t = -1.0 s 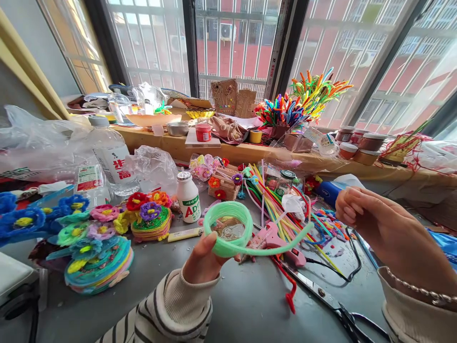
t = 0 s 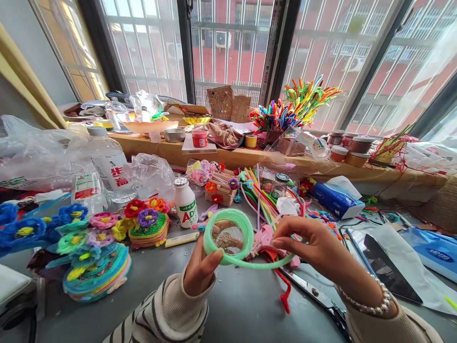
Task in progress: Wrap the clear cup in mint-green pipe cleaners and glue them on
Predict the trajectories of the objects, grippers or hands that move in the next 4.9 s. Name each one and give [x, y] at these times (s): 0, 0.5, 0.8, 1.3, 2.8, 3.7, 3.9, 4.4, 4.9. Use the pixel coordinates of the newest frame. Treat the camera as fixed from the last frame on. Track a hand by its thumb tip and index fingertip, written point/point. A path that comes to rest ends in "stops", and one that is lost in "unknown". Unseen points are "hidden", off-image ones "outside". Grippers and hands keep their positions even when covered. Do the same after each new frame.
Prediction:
clear cup wrapped in mint-green pipe cleaners: [228, 235] [210, 224] [214, 223] [231, 200] [217, 203] stops
left hand: [222, 249]/[225, 225] [193, 225]/[213, 213] [200, 223]/[217, 213] [224, 199]/[237, 194] [207, 201]/[222, 193] [209, 201]/[224, 194] [208, 201]/[224, 193] [208, 201]/[225, 195] [207, 202]/[223, 198]
right hand: [272, 240]/[276, 251] [352, 191]/[351, 210] [311, 204]/[311, 198] [293, 219]/[287, 220] [268, 224]/[271, 219] [255, 226]/[256, 226] [246, 219]/[250, 224] [237, 215]/[238, 212] [239, 212]/[239, 209]

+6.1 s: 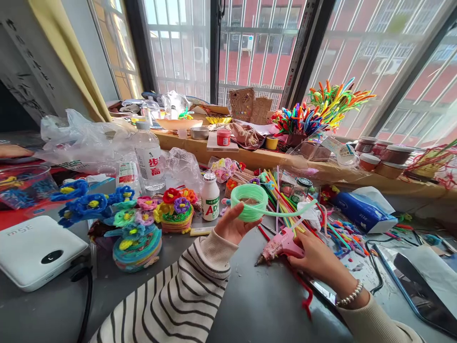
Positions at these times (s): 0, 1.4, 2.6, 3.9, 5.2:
clear cup wrapped in mint-green pipe cleaners: [249, 202] [254, 208] stops
pink hot glue gun: [283, 246] [333, 206] [332, 219] [337, 219] [343, 215]
left hand: [244, 204]/[251, 197] [254, 212]/[247, 194] stops
right hand: [291, 254]/[295, 251] [313, 222]/[329, 226] [320, 231]/[334, 238] [327, 229]/[337, 226] [326, 229]/[346, 230]

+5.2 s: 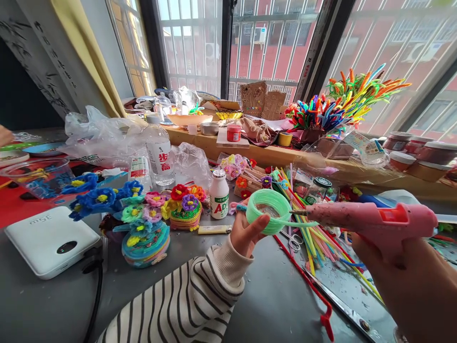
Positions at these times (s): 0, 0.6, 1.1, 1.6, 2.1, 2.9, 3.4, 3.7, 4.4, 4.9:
clear cup wrapped in mint-green pipe cleaners: [268, 211] [271, 212] [271, 212] [272, 214] [274, 214] [276, 217] [278, 220] [279, 222] [283, 224] [284, 225]
left hand: [270, 215]/[264, 195] [271, 215]/[268, 199] [269, 216]/[269, 198] [273, 220]/[269, 197] [276, 221]/[276, 204] [280, 231]/[265, 198] [283, 232]/[264, 193] [283, 235]/[266, 201] [282, 234]/[267, 203] [280, 234]/[269, 204]
right hand: [356, 239]/[379, 241] [357, 232]/[389, 255] [361, 233]/[377, 230] [361, 235]/[377, 240] [357, 234]/[378, 235] [363, 230]/[390, 214] [364, 229]/[390, 214] [360, 231]/[393, 213] [369, 233]/[393, 218] [372, 233]/[393, 219]

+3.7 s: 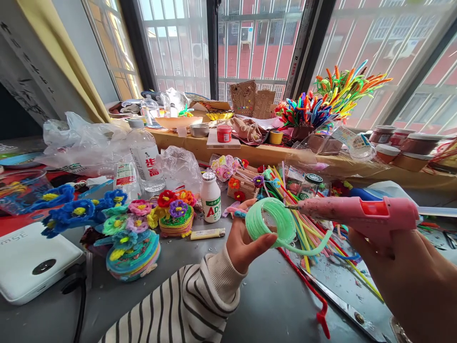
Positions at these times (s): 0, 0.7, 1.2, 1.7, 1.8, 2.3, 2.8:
clear cup wrapped in mint-green pipe cleaners: [270, 223] [273, 225] [274, 226] [277, 228] [277, 228] [279, 233] [281, 235]
pink hot glue gun: [364, 215] [365, 214] [366, 214] [370, 215] [371, 214] [371, 218] [381, 219]
left hand: [273, 236]/[257, 202] [271, 236]/[258, 204] [270, 235]/[259, 205] [270, 238]/[261, 206] [270, 239]/[261, 207] [272, 245]/[266, 210] [275, 246]/[265, 211]
right hand: [348, 226]/[378, 207] [357, 228]/[379, 211] [360, 228]/[379, 212] [361, 228]/[382, 208] [362, 229]/[382, 210] [356, 229]/[376, 217] [355, 229]/[374, 230]

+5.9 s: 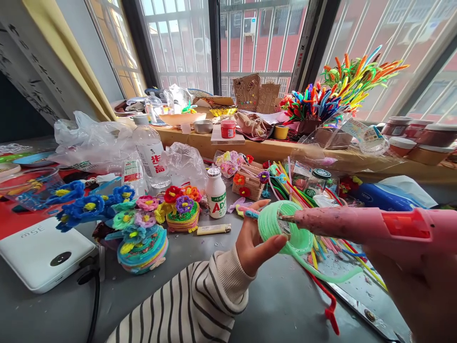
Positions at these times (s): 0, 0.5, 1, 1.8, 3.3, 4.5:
clear cup wrapped in mint-green pipe cleaners: [285, 228] [277, 220] [272, 216] [267, 212] [275, 213] [270, 207]
pink hot glue gun: [389, 232] [374, 212] [364, 199] [329, 246] stops
left hand: [282, 238]/[269, 206] [272, 227]/[268, 202] [256, 214]/[267, 200] [254, 208]/[270, 203] [256, 208]/[277, 208] [258, 209]/[271, 201]

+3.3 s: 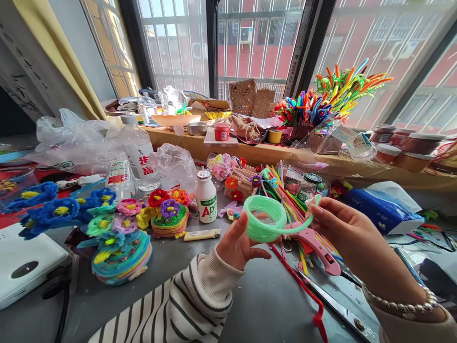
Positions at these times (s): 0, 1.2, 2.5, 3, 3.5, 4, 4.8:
clear cup wrapped in mint-green pipe cleaners: [265, 218] [260, 213] [260, 218] [262, 219] [264, 220] [268, 224] [280, 240]
left hand: [245, 214]/[268, 213] [248, 215]/[262, 205] [255, 216]/[266, 214] [255, 217]/[268, 216] [253, 219]/[270, 216] [255, 222]/[272, 220] [260, 238]/[289, 234]
right hand: [312, 210]/[311, 209] [304, 221]/[307, 217] [293, 228]/[299, 225] [295, 225]/[301, 223] [300, 221]/[302, 223] [306, 215]/[299, 218] [313, 225]/[309, 225]

